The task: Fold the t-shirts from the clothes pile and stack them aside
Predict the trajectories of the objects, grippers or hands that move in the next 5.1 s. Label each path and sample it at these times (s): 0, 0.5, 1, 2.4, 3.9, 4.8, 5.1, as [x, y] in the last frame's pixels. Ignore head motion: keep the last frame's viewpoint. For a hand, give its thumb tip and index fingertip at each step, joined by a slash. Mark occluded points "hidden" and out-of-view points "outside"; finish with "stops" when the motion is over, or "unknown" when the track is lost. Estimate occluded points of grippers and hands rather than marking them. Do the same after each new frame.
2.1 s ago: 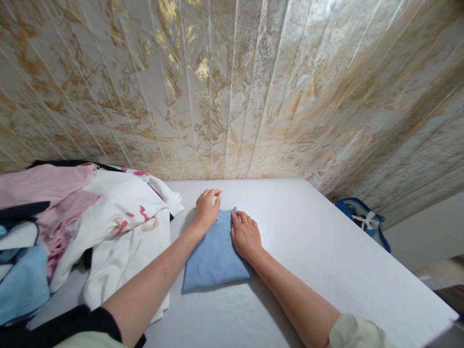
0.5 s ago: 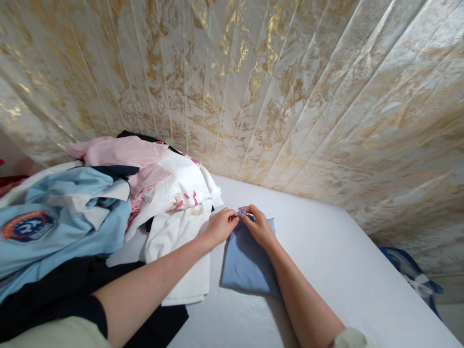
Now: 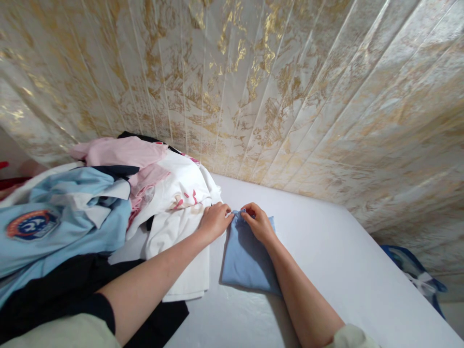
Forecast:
folded light blue t-shirt: [249, 256] [247, 255] [247, 252] [254, 248] stops
left hand: [231, 214]/[230, 214] [234, 213]/[233, 213] [230, 210]/[231, 210] [239, 213]/[240, 212] [275, 242]/[280, 233] [228, 315]/[237, 272] [248, 253]/[250, 240]
right hand: [243, 213]/[242, 212] [243, 212]/[243, 205] [239, 211]/[236, 205] [255, 249]/[256, 229] [273, 282]/[269, 258] [259, 317]/[257, 274] [291, 260]/[284, 249]

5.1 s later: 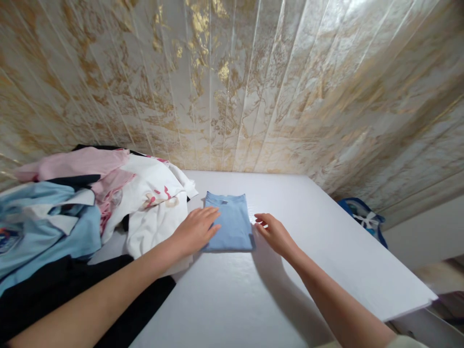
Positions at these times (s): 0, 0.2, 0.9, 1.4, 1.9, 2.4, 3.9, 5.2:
folded light blue t-shirt: [228, 223] [227, 225] [242, 221] [291, 202] [298, 197] [300, 185] hidden [302, 188]
left hand: [219, 228]/[222, 218] [216, 207]/[221, 203] [201, 198]/[203, 198] [203, 198]/[205, 199] [204, 201]/[204, 201] [206, 201]/[206, 203] stops
right hand: [257, 225]/[252, 219] [249, 212]/[251, 214] [262, 208]/[261, 206] [302, 197]/[305, 194] [285, 207]/[291, 200] [292, 193]/[296, 188] unknown

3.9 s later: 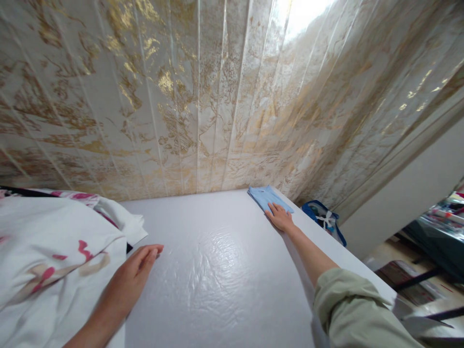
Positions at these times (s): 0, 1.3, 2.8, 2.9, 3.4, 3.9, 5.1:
left hand: [156, 253]/[161, 251] [159, 249]/[163, 249] [111, 251]/[123, 248] [33, 247]/[50, 242] outside outside outside

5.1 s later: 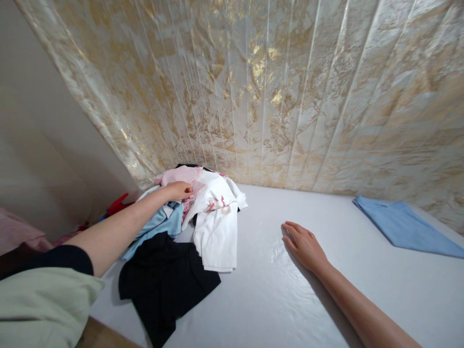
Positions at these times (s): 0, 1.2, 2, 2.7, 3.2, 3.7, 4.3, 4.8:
light pink t-shirt: [185, 180] [286, 224] [303, 212] [375, 228] [315, 214] [277, 254] [289, 276] [279, 272]
left hand: [191, 197]/[188, 199] [280, 127]/[273, 139] [261, 176]/[256, 180] [254, 199]/[258, 197] [309, 330]/outside [266, 274]/[270, 275] [262, 303]/[269, 311] [236, 217]/[243, 212]
right hand: [287, 237]/[282, 226] [300, 221]/[304, 197] [352, 218]/[340, 213] [454, 186]/[434, 178] [265, 187]/[258, 166] [301, 257]/[289, 251] [320, 238]/[313, 227] [281, 247]/[277, 232]

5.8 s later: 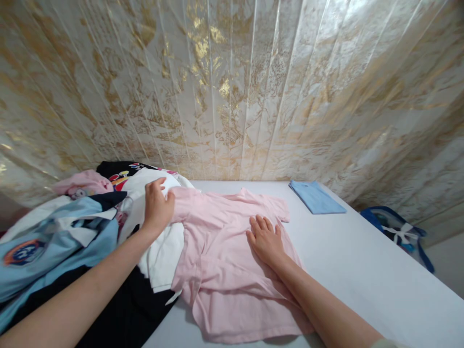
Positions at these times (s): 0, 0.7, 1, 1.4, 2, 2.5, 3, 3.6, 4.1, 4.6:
light pink t-shirt: [233, 261] [226, 249] [226, 249] [226, 249] [226, 249] [226, 249] [226, 249] [226, 249] [235, 245] [234, 248]
left hand: [172, 193]/[172, 183] [204, 227]/[207, 228] [200, 225]/[203, 226] [199, 224]/[203, 226] [201, 224]/[204, 218] [204, 224]/[207, 217] [203, 222]/[205, 215] [203, 223]/[206, 218] [212, 253]/[213, 244] [169, 287]/[176, 282]
right hand: [250, 231]/[251, 219] [251, 231]/[251, 220] [252, 231]/[251, 220] [245, 227]/[241, 223] [238, 195]/[241, 188] [206, 200]/[207, 192] [238, 201]/[239, 193] [230, 292]/[220, 286] [283, 297]/[272, 273] [308, 298]/[303, 295]

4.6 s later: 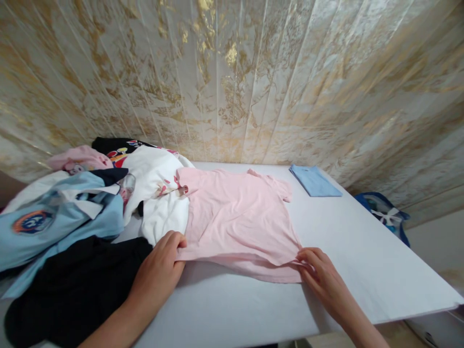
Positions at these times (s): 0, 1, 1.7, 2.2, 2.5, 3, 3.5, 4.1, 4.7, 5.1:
light pink t-shirt: [238, 222] [240, 239] [241, 241] [240, 236] [242, 237] [248, 226] [236, 223] [236, 223] [228, 222] [226, 217]
left hand: [177, 254]/[184, 250] [158, 316]/[167, 307] [221, 229]/[223, 219] [221, 234]/[223, 219] [239, 215]/[239, 206] [234, 204]/[235, 193] [230, 199]/[228, 189] [213, 181]/[214, 178] [201, 178]/[203, 173] [200, 176]/[204, 171]
right hand: [302, 264]/[297, 262] [337, 286]/[326, 287] [292, 220]/[294, 223] [301, 217]/[299, 213] [294, 199]/[295, 201] [292, 188]/[289, 186] [263, 181]/[264, 175] [261, 183]/[261, 177] [250, 179]/[248, 173] [217, 171]/[215, 171]

